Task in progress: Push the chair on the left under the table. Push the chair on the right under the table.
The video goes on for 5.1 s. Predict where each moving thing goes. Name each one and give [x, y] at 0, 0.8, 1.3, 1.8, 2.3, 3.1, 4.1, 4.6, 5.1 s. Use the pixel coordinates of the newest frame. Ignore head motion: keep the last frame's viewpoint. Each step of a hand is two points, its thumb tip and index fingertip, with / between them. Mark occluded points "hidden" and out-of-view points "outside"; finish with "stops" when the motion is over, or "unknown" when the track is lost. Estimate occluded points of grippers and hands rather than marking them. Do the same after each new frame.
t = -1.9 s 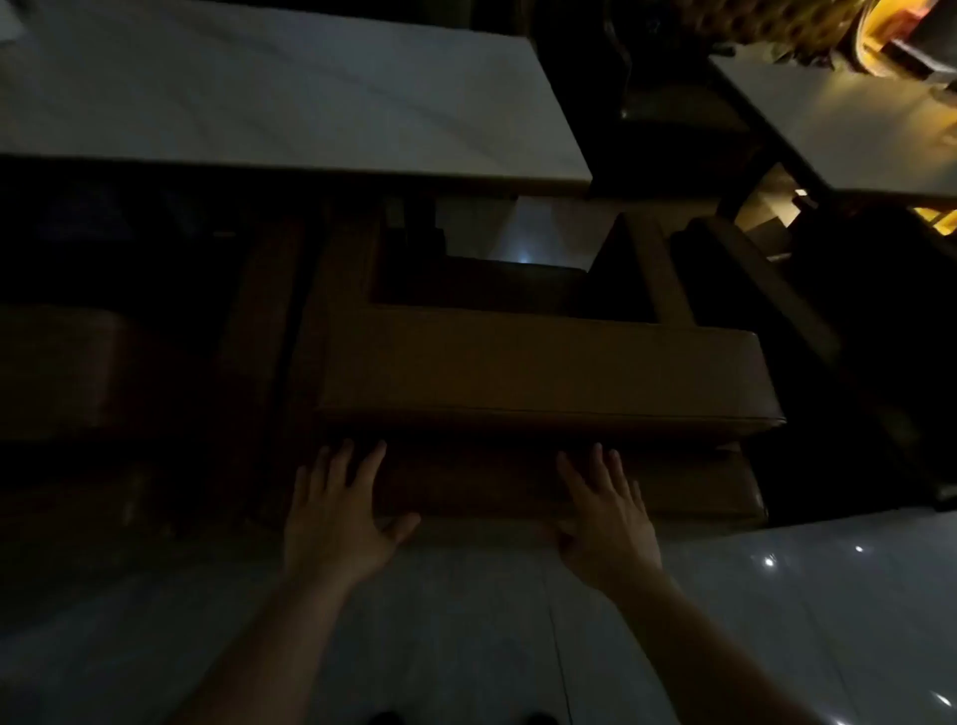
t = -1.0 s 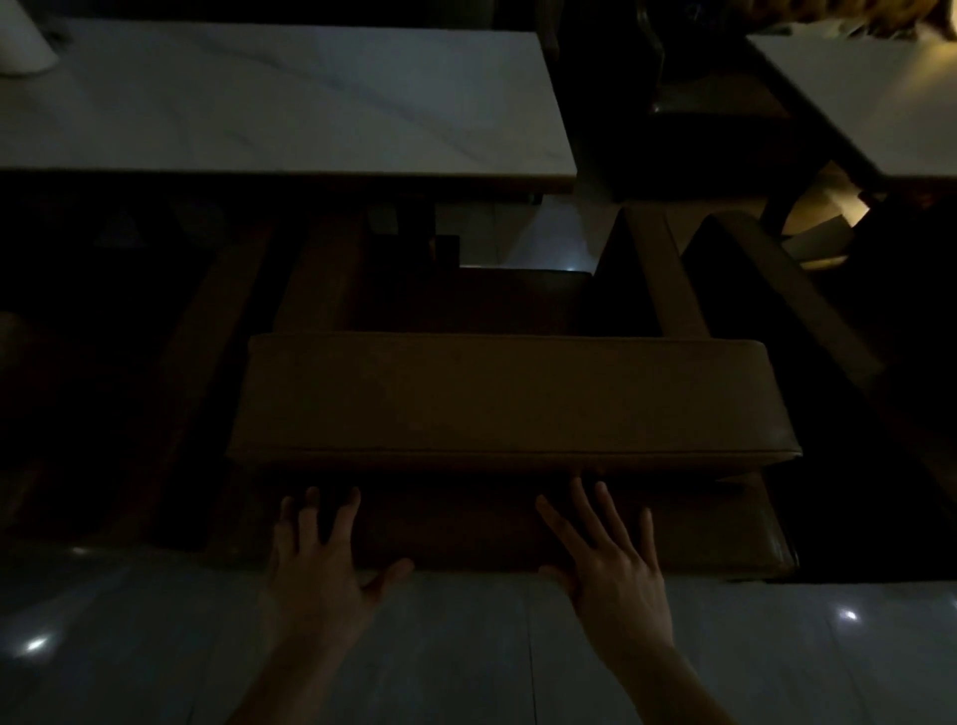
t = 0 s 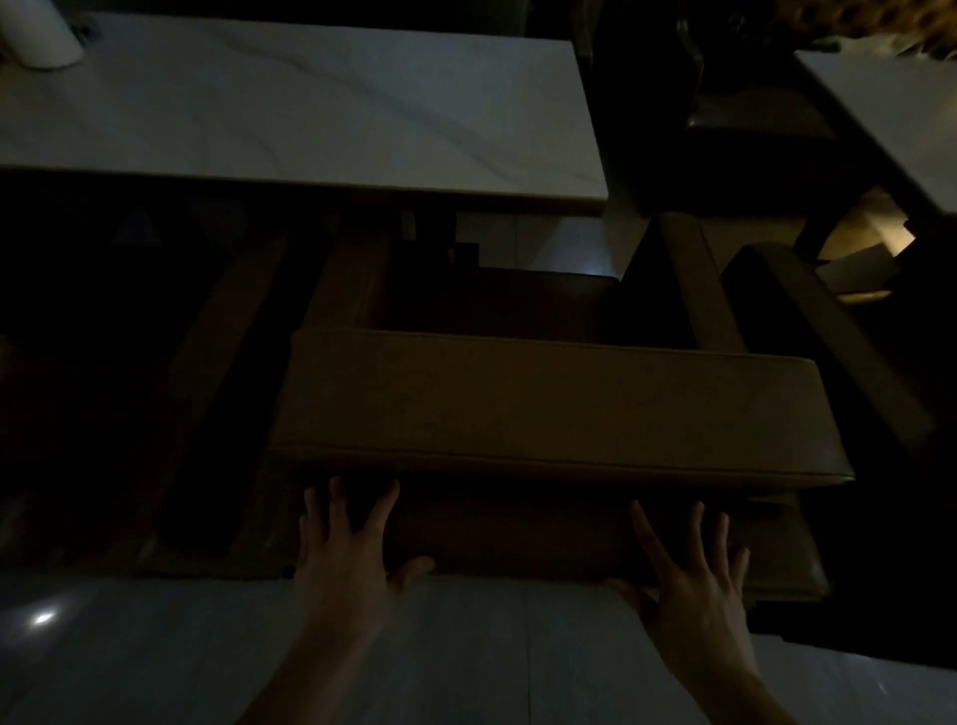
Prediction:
brown leather armchair: [550, 399] [552, 410] [536, 409] outside stops
brown leather armchair: [882, 411] [882, 411] [882, 411] [882, 411] [882, 411] [882, 411] outside outside outside
left hand: [433, 549]/[391, 485] [432, 575]/[389, 499] [430, 589]/[385, 505] [881, 673]/[755, 533] outside outside outside outside outside
right hand: [613, 566]/[641, 503] [620, 594]/[651, 521] [635, 619]/[657, 535] outside outside outside outside outside outside

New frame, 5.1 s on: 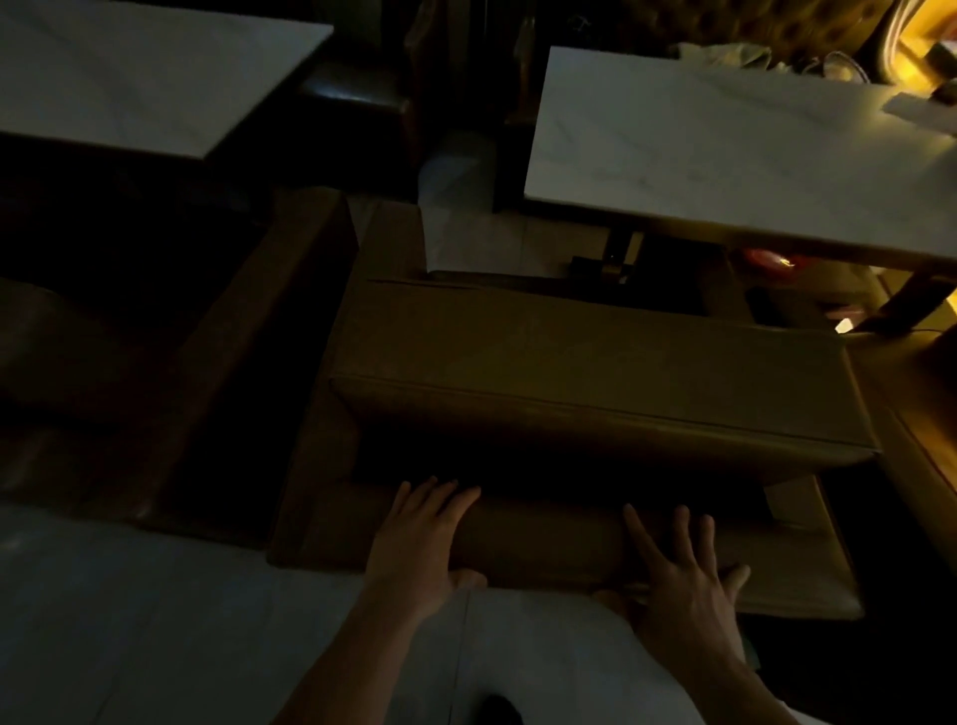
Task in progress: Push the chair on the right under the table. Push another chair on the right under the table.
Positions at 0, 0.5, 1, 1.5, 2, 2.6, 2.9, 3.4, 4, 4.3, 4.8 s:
brown leather armchair: [591, 374] [559, 358] [512, 372] stops
brown leather armchair: [915, 411] [915, 411] [915, 411] [915, 411] [915, 411] [915, 411] outside outside outside outside outside
left hand: [489, 567]/[480, 476] [508, 622]/[485, 496] outside unknown
right hand: [594, 581]/[635, 499] [642, 626]/[702, 523] outside unknown

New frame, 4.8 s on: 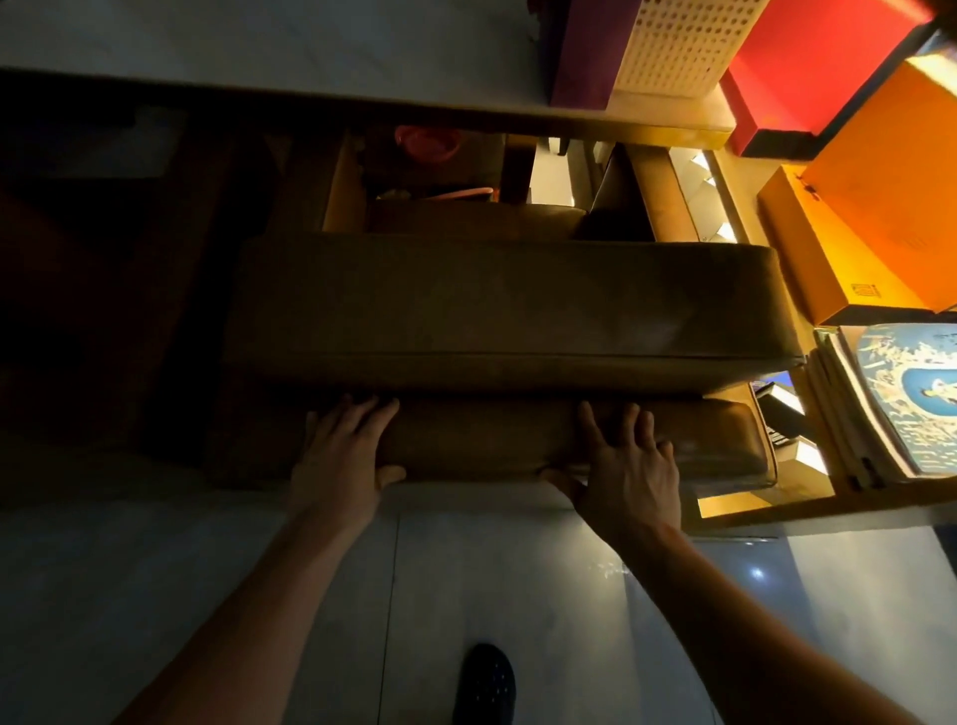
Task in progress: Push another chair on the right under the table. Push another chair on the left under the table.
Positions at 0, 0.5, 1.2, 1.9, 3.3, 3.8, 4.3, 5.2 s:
brown leather armchair: [97, 277] [97, 277] [97, 277] [97, 277] [97, 277] [97, 277] [71, 278] [48, 261]
brown leather armchair: [508, 303] [509, 311] [509, 308] [496, 335] stops
left hand: [404, 458]/[392, 393] [401, 472]/[387, 406] [398, 470]/[386, 401] [399, 490]/[375, 417] outside outside outside outside
right hand: [543, 468]/[589, 400] [541, 483]/[588, 415] [540, 479]/[587, 411] [536, 490]/[575, 423] outside outside outside outside

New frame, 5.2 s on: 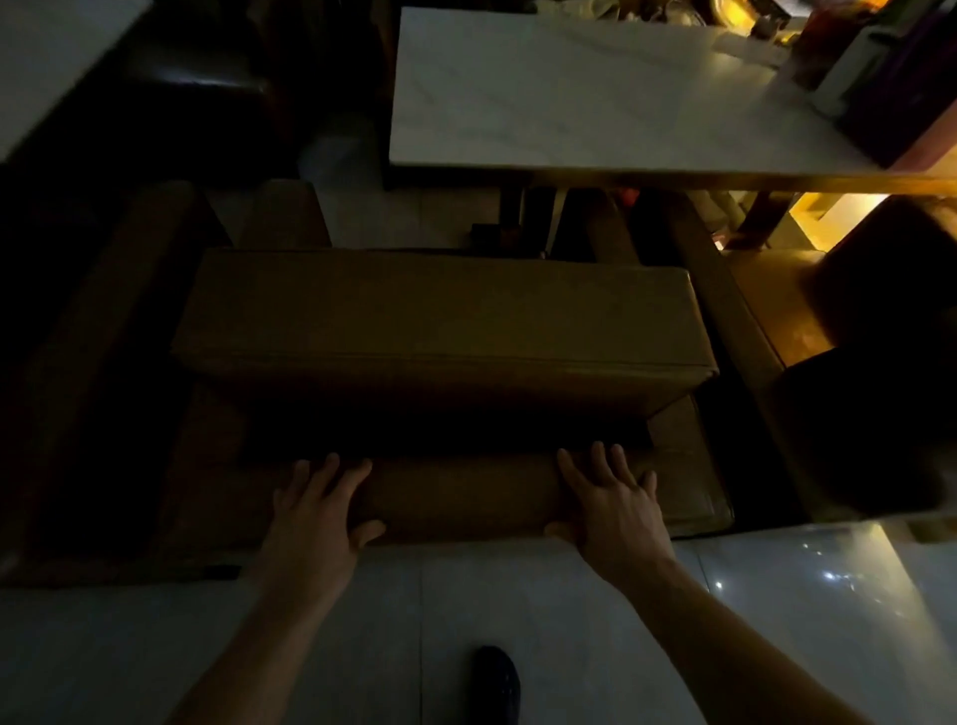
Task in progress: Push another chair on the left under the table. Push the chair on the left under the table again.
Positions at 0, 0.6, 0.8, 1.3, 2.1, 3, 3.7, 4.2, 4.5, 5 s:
brown leather armchair: [444, 329] [444, 317] [446, 315] [453, 307] [456, 323] [457, 314] [203, 337] stops
left hand: [379, 519]/[363, 460] [381, 519]/[361, 460] [383, 516]/[363, 458] [395, 497]/[376, 441] [388, 529]/[368, 469] [390, 527]/[370, 467] [367, 507]/[334, 434] [110, 490]/[115, 403] outside outside
right hand: [545, 519]/[563, 441] [546, 514]/[564, 439] [546, 514]/[563, 438] [551, 490]/[567, 418] [550, 525]/[568, 445] [553, 523]/[569, 445] [507, 489]/[534, 425] [334, 455]/[382, 389] outside/[62, 413] outside

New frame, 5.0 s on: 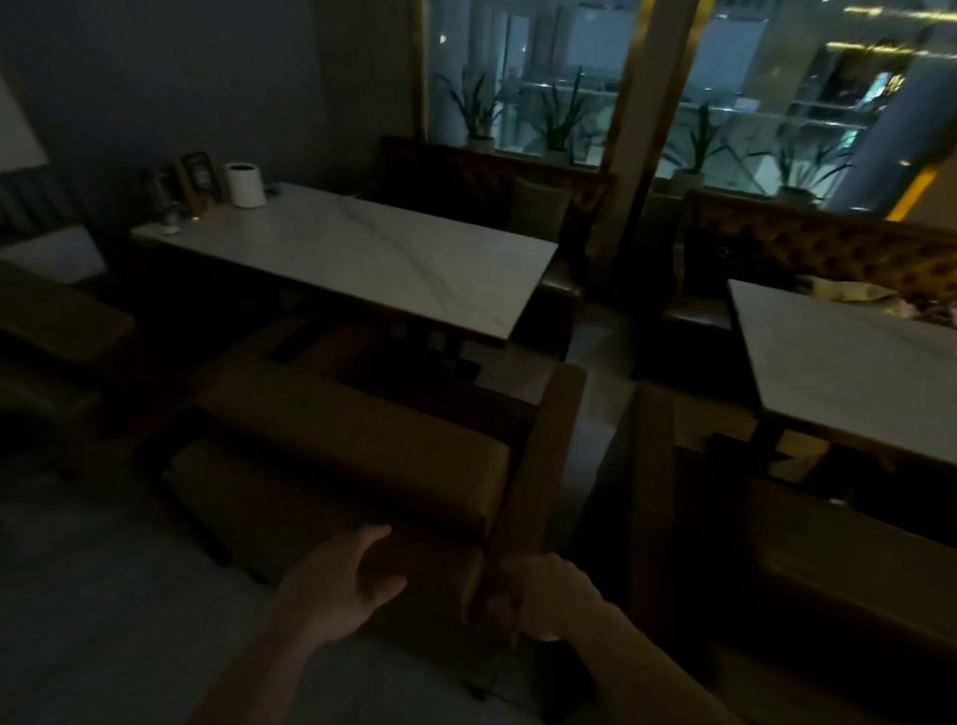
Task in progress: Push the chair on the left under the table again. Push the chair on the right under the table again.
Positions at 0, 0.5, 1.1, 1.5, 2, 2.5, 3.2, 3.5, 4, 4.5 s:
brown leather armchair: [366, 441] [366, 441] [366, 441] [401, 452] [398, 467] [404, 458] [408, 468] [396, 459] [552, 485] [552, 485]
left hand: [406, 574]/[391, 522] [241, 505]/[242, 479] [251, 497]/[268, 450] [249, 495]/[263, 450] [230, 521]/[248, 482] [248, 488]/[261, 451] [242, 498]/[257, 460] [233, 493]/[250, 453] [203, 501]/[240, 454] [308, 586]/[348, 507]
right hand: [491, 606]/[499, 586] [335, 534]/[349, 505] [328, 535]/[371, 493] [325, 535]/[364, 493] [310, 541]/[352, 505] [320, 526]/[358, 490] [318, 530]/[354, 494] [309, 538]/[351, 500] [266, 559]/[317, 516] [385, 645]/[459, 595]

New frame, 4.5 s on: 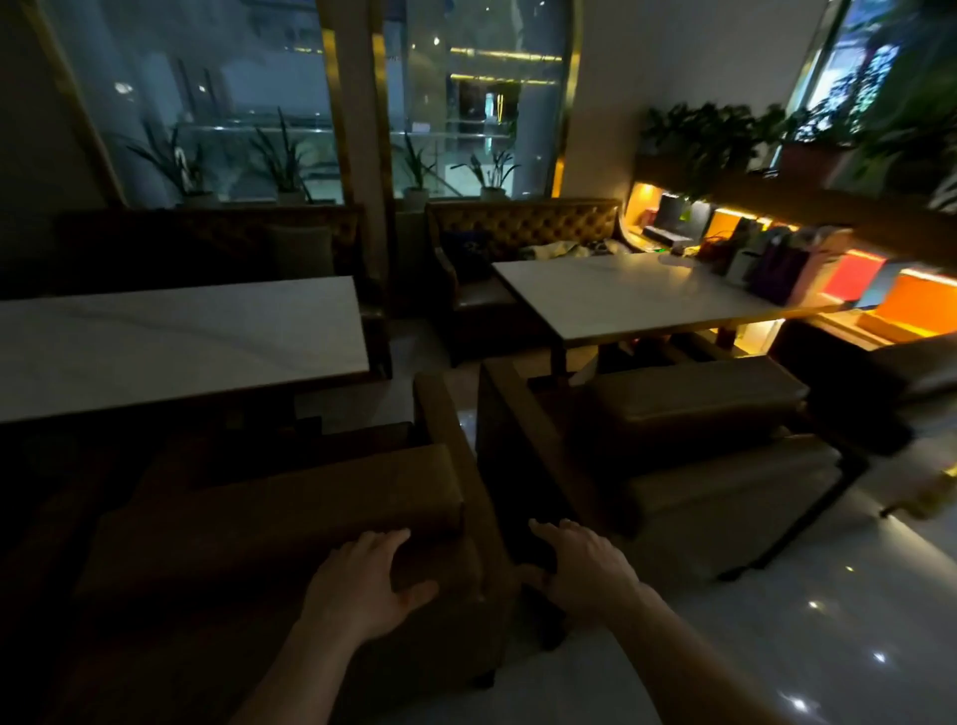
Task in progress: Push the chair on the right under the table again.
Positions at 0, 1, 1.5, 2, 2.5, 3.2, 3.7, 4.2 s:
left hand: [441, 580]/[412, 523] [751, 483]/[710, 448] [744, 463]/[703, 433] [727, 481]/[690, 446] [723, 490]/[689, 457] [711, 527]/[679, 488] [690, 504]/[659, 468] [693, 508]/[662, 473]
right hand: [517, 572]/[529, 518] [827, 495]/[830, 474] [788, 461]/[786, 441] [767, 475]/[751, 434] [766, 484]/[751, 446] [763, 516]/[743, 476] [739, 493]/[723, 455] [743, 497]/[728, 460]

